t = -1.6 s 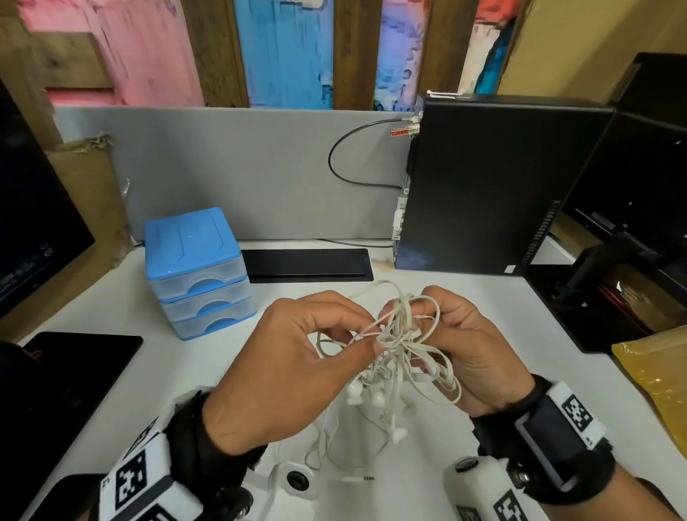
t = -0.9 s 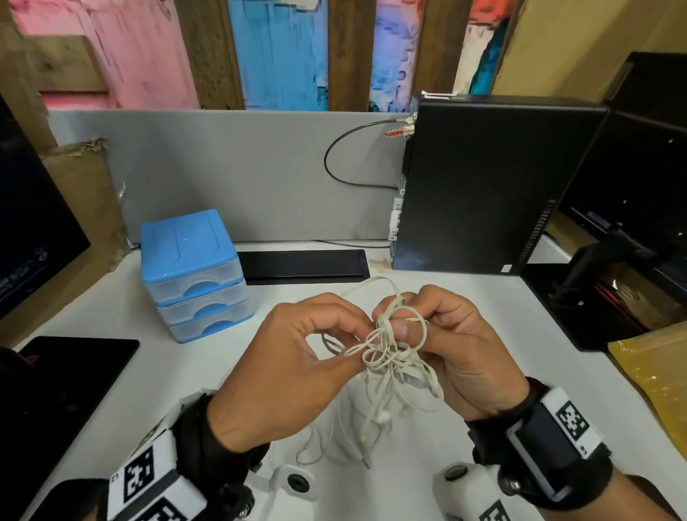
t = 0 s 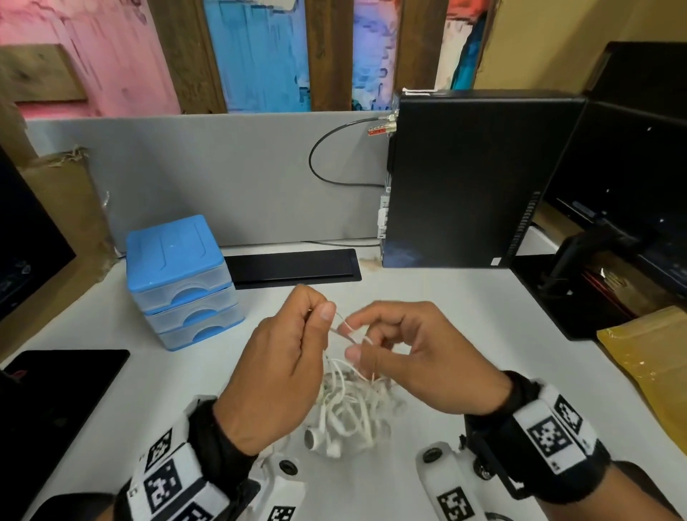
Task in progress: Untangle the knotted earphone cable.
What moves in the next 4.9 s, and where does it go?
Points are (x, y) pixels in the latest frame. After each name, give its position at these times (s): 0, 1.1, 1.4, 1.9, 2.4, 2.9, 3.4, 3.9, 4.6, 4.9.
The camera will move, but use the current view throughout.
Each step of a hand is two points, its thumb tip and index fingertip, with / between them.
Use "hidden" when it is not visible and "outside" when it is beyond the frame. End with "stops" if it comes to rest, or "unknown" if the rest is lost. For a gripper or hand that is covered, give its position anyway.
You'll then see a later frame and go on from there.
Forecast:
tangled white earphones: (349, 403) (338, 389) (327, 405) (337, 328) (336, 333) (342, 347) (342, 341) (342, 328) (343, 344) (344, 342)
left hand: (329, 306)/(328, 334) (332, 309)/(323, 337) (332, 309)/(325, 338) (328, 332)/(326, 273) (340, 349)/(346, 295) (336, 313)/(341, 307) (332, 318)/(353, 305) (324, 317)/(349, 284) (346, 336)/(346, 286) (350, 344)/(352, 298)
right hand: (348, 350)/(342, 334) (443, 252)/(422, 287) (395, 306)/(397, 312) (372, 326)/(375, 330) (361, 327)/(357, 333) (362, 331)/(351, 336) (362, 330)/(364, 337) (351, 341)/(358, 346) (358, 328)/(362, 328) (357, 326)/(364, 328)

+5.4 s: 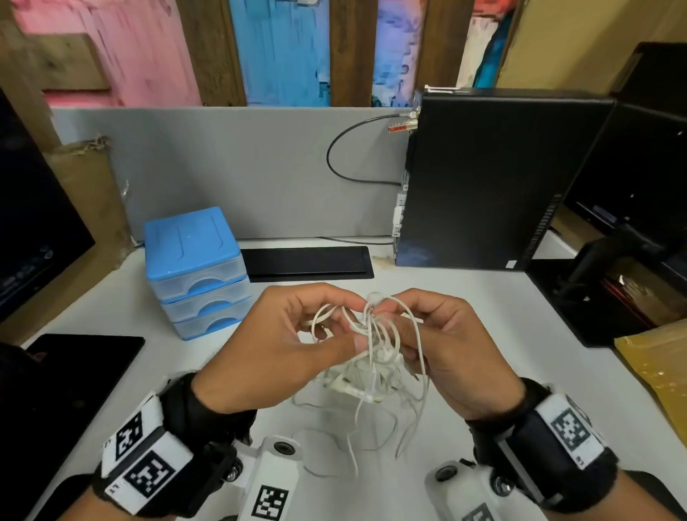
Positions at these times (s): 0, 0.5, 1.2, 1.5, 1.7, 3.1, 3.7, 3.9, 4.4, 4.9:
tangled white earphones: (367, 349) (371, 344) (361, 333) (365, 335) (364, 354) (366, 361) (365, 348) (371, 356) (364, 342) (371, 356)
left hand: (371, 340)/(372, 313) (367, 323)/(376, 299) (376, 347)/(381, 295) (369, 340)/(377, 299) (363, 331)/(376, 302) (359, 327)/(376, 314) (368, 321)/(366, 316) (365, 327)/(371, 323) (375, 326)/(375, 336) (374, 333)/(374, 343)
right hand: (376, 321)/(379, 324) (382, 311)/(382, 310) (390, 313)/(400, 312) (393, 314)/(402, 308) (387, 318)/(393, 311) (361, 331)/(365, 349) (384, 312)/(372, 325) (387, 312)/(395, 308) (374, 320)/(370, 327) (372, 323)/(372, 332)

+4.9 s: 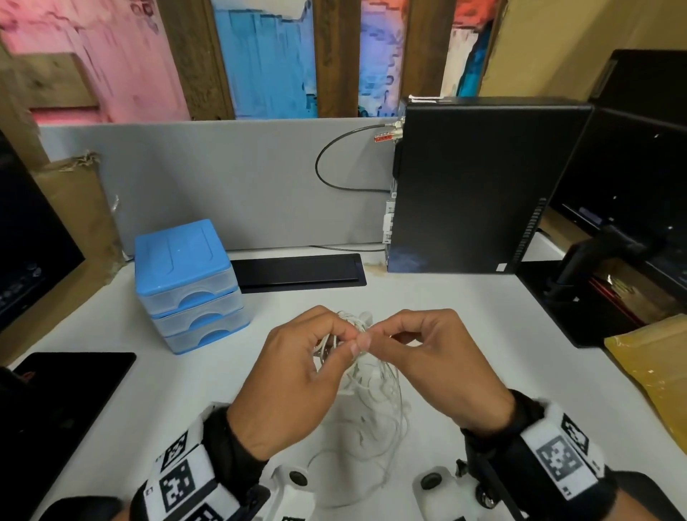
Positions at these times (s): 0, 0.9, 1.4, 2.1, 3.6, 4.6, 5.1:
tangled white earphones: (360, 365) (341, 362) (327, 357) (352, 381) (347, 397) (341, 377) (341, 389)
left hand: (362, 342)/(362, 352) (326, 321)/(345, 331) (322, 337)/(335, 337) (344, 347)/(356, 343) (338, 353)/(355, 361) (341, 344)/(354, 327) (351, 362)/(362, 337)
right hand: (360, 332)/(360, 342) (367, 360)/(363, 349) (442, 265)/(448, 295) (361, 355)/(351, 346) (371, 362)/(384, 370) (363, 331)/(353, 329) (361, 335)/(352, 332)

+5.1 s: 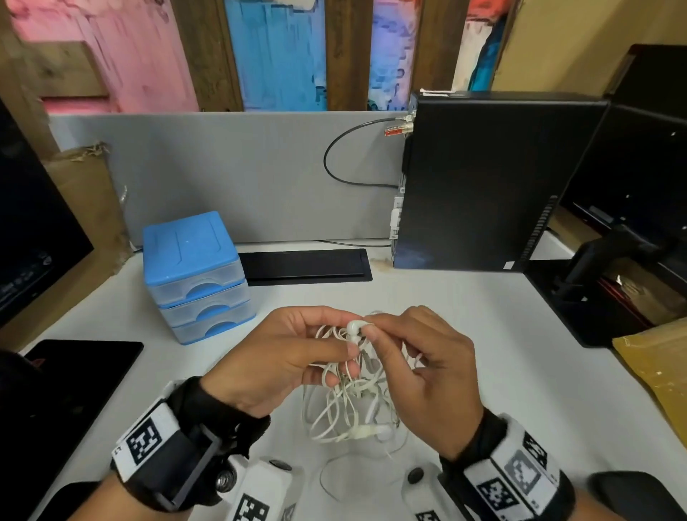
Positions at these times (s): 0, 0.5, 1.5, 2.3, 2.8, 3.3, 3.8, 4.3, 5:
tangled white earphones: (349, 381) (341, 359) (305, 303) (357, 337) (370, 310) (366, 309) (342, 324) (352, 346) (362, 384)
left hand: (360, 355)/(371, 331) (347, 340)/(358, 316) (316, 306)/(333, 274) (369, 337)/(365, 325) (379, 360)/(367, 352) (344, 316)/(344, 324) (360, 326)/(359, 319) (371, 356)/(365, 341) (371, 380)/(378, 361)
right hand: (370, 329)/(361, 325) (409, 289)/(407, 295) (427, 370)/(429, 330) (369, 326)/(379, 337) (381, 329)/(392, 343) (378, 331)/(393, 348) (364, 329)/(363, 328) (436, 278)/(443, 275) (481, 237)/(481, 260)

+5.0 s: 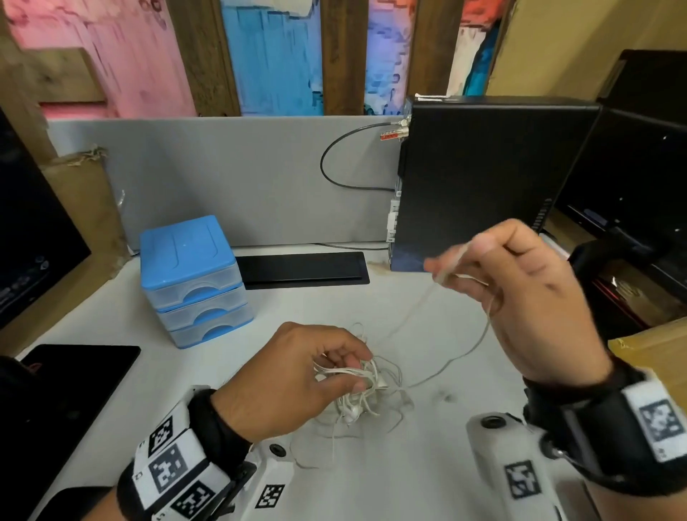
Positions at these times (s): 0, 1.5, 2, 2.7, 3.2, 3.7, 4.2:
tangled white earphones: (357, 387) (366, 386) (359, 365) (319, 336) (302, 303) (305, 302) (336, 320)
left hand: (367, 383)/(373, 364) (372, 368)/(386, 353) (357, 357)/(367, 352) (314, 314)/(320, 299) (294, 286)/(299, 267) (299, 283)/(298, 261) (328, 312)/(333, 296)
right hand: (474, 241)/(474, 264) (381, 357)/(382, 374) (392, 301)/(382, 318) (438, 273)/(442, 297) (405, 339)/(409, 342) (372, 320)/(369, 324) (346, 360)/(340, 347)

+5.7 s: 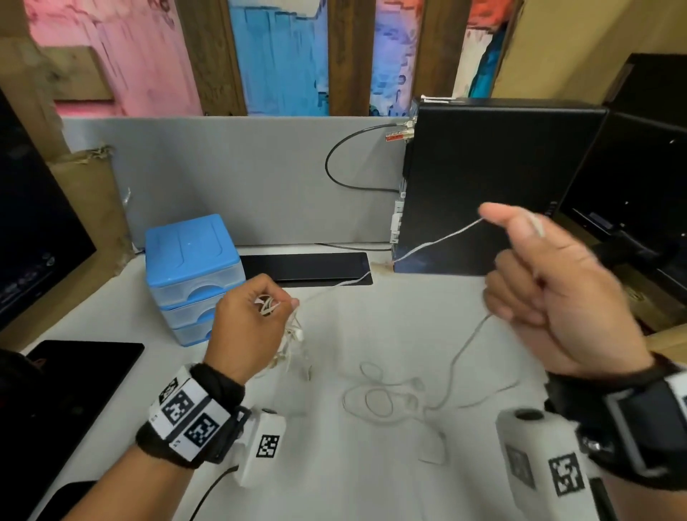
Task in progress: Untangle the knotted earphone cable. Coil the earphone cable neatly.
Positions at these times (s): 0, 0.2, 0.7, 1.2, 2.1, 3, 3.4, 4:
tangled white earphones: (284, 333) (251, 326) (266, 313) (326, 353) (318, 350) (314, 318) (276, 317) (276, 317)
single white earphone cable: (429, 397) (475, 322) (402, 393) (392, 395) (406, 400) (406, 400) (431, 370) (399, 358)
left hand: (295, 297)/(287, 307) (255, 281)/(247, 291) (279, 269)/(268, 280) (339, 319)/(328, 329) (334, 321)/(341, 317) (320, 323)/(327, 299) (399, 324)/(401, 310) (391, 318)/(376, 301)
right hand: (517, 224)/(481, 207) (602, 201)/(566, 199) (430, 267)/(432, 256) (384, 307)/(381, 322) (338, 370)/(336, 361) (439, 292)/(451, 257) (506, 361)/(518, 361) (379, 317)/(382, 328)

